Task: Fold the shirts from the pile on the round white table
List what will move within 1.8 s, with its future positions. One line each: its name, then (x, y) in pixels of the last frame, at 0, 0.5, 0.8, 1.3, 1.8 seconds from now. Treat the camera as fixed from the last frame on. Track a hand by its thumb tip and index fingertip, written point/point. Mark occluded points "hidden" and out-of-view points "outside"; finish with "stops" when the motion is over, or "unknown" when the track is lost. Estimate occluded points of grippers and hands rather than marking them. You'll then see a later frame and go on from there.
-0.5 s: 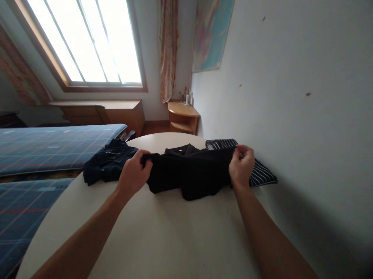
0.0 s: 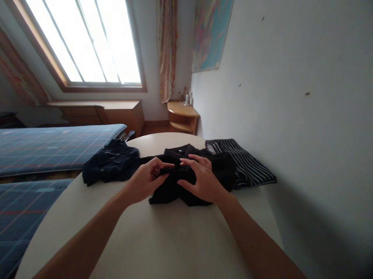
left hand: (169, 175)/(164, 174) (161, 187)/(167, 173) (152, 172)/(154, 171) (144, 159)/(141, 155) (175, 196)/(181, 196)
right hand: (183, 177)/(182, 164) (199, 173)/(195, 177) (201, 170)/(200, 175) (192, 176)/(190, 171) (193, 173)/(191, 171)

